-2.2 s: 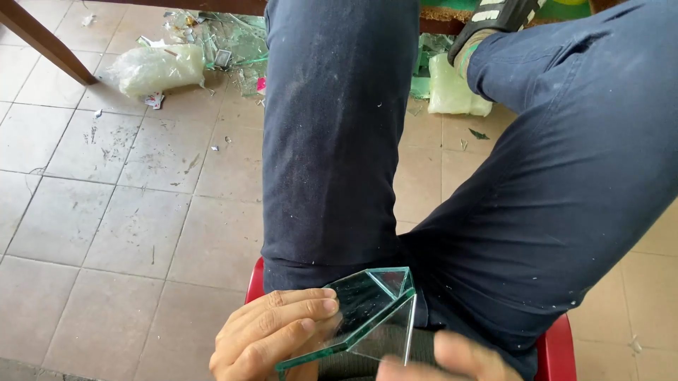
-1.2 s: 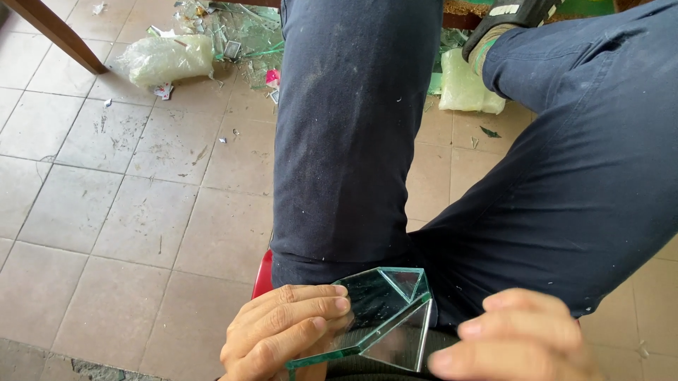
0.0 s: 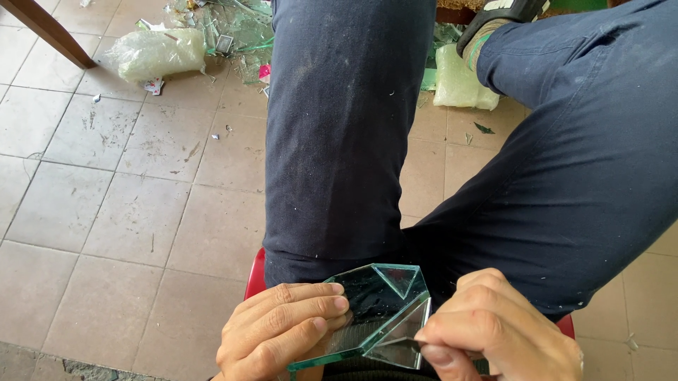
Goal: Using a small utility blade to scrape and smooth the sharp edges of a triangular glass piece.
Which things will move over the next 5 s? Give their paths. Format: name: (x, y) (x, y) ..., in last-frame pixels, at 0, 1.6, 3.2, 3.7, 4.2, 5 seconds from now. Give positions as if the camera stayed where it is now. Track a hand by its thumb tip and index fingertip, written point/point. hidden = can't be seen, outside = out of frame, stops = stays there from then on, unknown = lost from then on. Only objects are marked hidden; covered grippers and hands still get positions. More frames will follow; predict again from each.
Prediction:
glass piece with triangular side panels: (369, 317) (359, 315) (368, 322) (364, 322) (379, 275) (396, 290)
small utility blade: (405, 341) hidden (484, 372) (471, 371) (485, 367) (509, 361)
left hand: (329, 353)/(335, 321) (296, 370)/(316, 314) (319, 364)/(318, 321) (319, 348)/(322, 319) (372, 265)/(363, 265) (383, 285)/(408, 276)
right hand: (426, 318)/(415, 345) outside outside/(468, 380) (462, 372)/(461, 378) (476, 355)/(478, 376) outside/(486, 364)

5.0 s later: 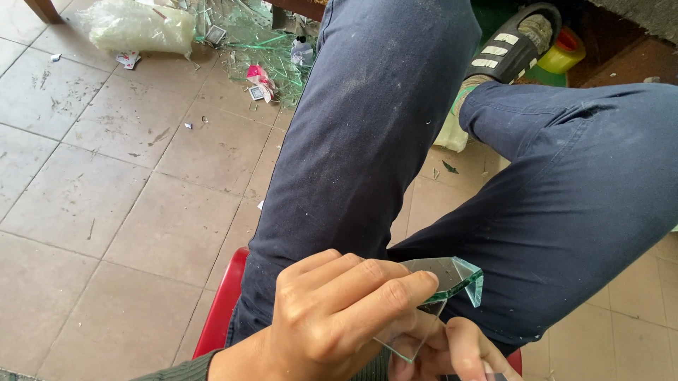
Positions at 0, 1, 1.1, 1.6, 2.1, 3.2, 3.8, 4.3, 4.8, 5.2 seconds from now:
glass piece with triangular side panels: (418, 296) (388, 342) (389, 350) (398, 313) (421, 295) (369, 348) (389, 360) stops
small utility blade: (496, 376) (449, 327) (451, 339) (448, 304) hidden (413, 354) (399, 351) (398, 348) (399, 352) hidden
left hand: (411, 289)/(427, 285) (417, 299)/(417, 250) (412, 305)/(414, 266) (366, 344)/(396, 213) (342, 255)/(413, 163) (364, 255)/(413, 327) (399, 270)/(412, 303) (399, 266)/(412, 302) (405, 275)/(411, 330) (405, 277)/(410, 332)
right hand: outside/(473, 377) (458, 311)/(444, 334) (451, 319)/(447, 343) (454, 289)/(445, 313) (506, 306)/(496, 305) (429, 345)/(426, 352) (406, 349)/(398, 346) (404, 346)/(395, 350) (406, 342)/(401, 355) (405, 344)/(398, 355)

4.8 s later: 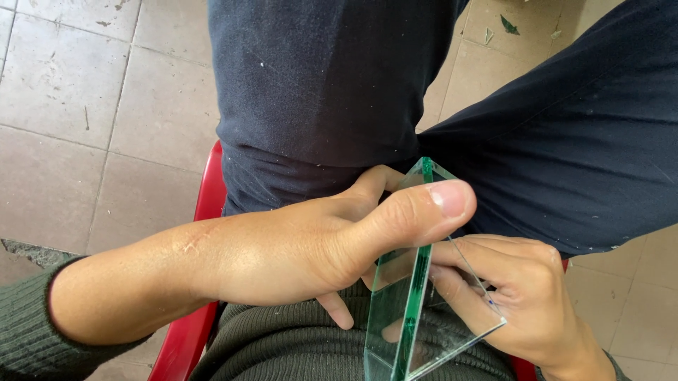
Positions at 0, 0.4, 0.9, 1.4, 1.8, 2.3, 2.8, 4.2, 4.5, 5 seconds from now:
left hand: (456, 181)/(444, 246) (454, 184)/(443, 249) (451, 188)/(440, 237) (449, 194)/(436, 226) (447, 193)/(435, 220) (448, 191)/(438, 226) (448, 191)/(435, 215) (454, 202)/(428, 227) stops

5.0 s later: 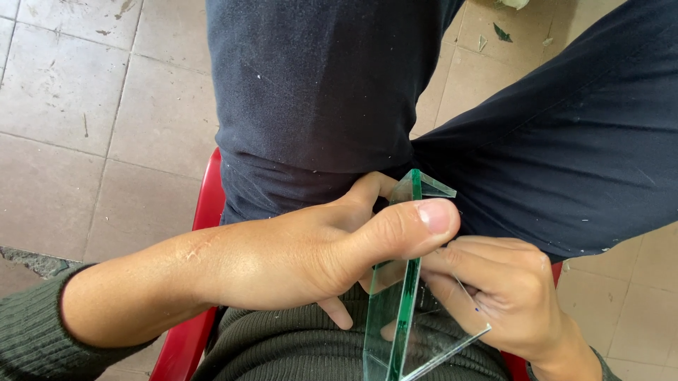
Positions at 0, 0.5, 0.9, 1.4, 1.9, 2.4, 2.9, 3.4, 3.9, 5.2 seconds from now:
glass piece with triangular side panels: (409, 294) (408, 295) (407, 293) (409, 294) (408, 295) (409, 297) (408, 296) (393, 294) (411, 293) (443, 313)
small utility blade: hidden hidden hidden hidden hidden hidden hidden (435, 296) (460, 263) (506, 312)
left hand: (442, 206)/(425, 226) (443, 202)/(429, 226) (442, 198)/(430, 225) (445, 197)/(432, 225) (443, 201)/(431, 219) (444, 206)/(430, 220) (442, 207)/(428, 220) (426, 203)/(424, 242) outside/(437, 166) (471, 372)/(400, 173)
right hand: (424, 262)/(418, 270) (422, 264)/(418, 272) (422, 266)/(418, 273) (425, 266)/(419, 269) (426, 259)/(419, 267) (421, 275)/(415, 279) (427, 270)/(420, 280) (444, 297)/(425, 298) (483, 264)/(484, 277) (534, 290)/(526, 284)

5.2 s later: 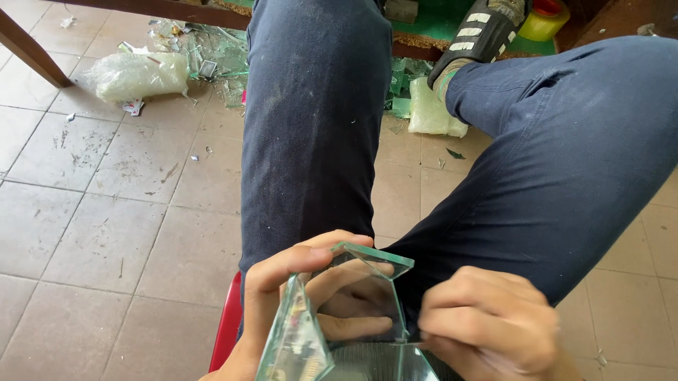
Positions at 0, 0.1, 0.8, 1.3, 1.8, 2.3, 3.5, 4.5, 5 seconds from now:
glass piece with triangular side panels: (344, 323) (337, 325) (323, 309) (360, 319) (376, 311) (367, 314) (291, 316) stops
small utility blade: (413, 344) (446, 334) (468, 308) hidden hidden hidden (359, 277) (348, 254) (346, 259)
left hand: (368, 358)/(316, 263) (294, 373)/(307, 272) (283, 365)/(286, 275) (350, 374)/(327, 269) outside/(341, 267) (356, 353)/(334, 253) (218, 272)/(318, 214) (224, 275)/(317, 215) (225, 277)/(317, 215)
right hand: (419, 324)/(426, 326) (450, 324)/(454, 321) (460, 301)/(455, 306) (420, 311)/(428, 245) (372, 302)/(405, 193) (414, 246)/(444, 179) (371, 275)/(369, 268) (359, 253)/(355, 249) (359, 256)/(354, 252)

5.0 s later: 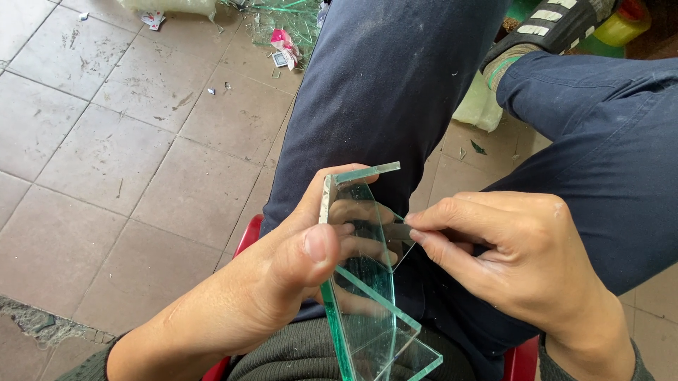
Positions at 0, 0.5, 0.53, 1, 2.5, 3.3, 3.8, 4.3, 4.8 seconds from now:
small utility blade: (399, 232) (399, 241) (399, 243) (401, 241) (413, 257) (410, 240) (409, 239) (412, 242) (413, 251)
right hand: (414, 232)/(411, 226) (414, 244)/(411, 243) (414, 244)/(412, 243) (416, 247)/(416, 246) (442, 244)/(419, 247) (438, 234)/(416, 237) (437, 233)/(414, 238) (438, 236)/(419, 238) (442, 234)/(422, 245)

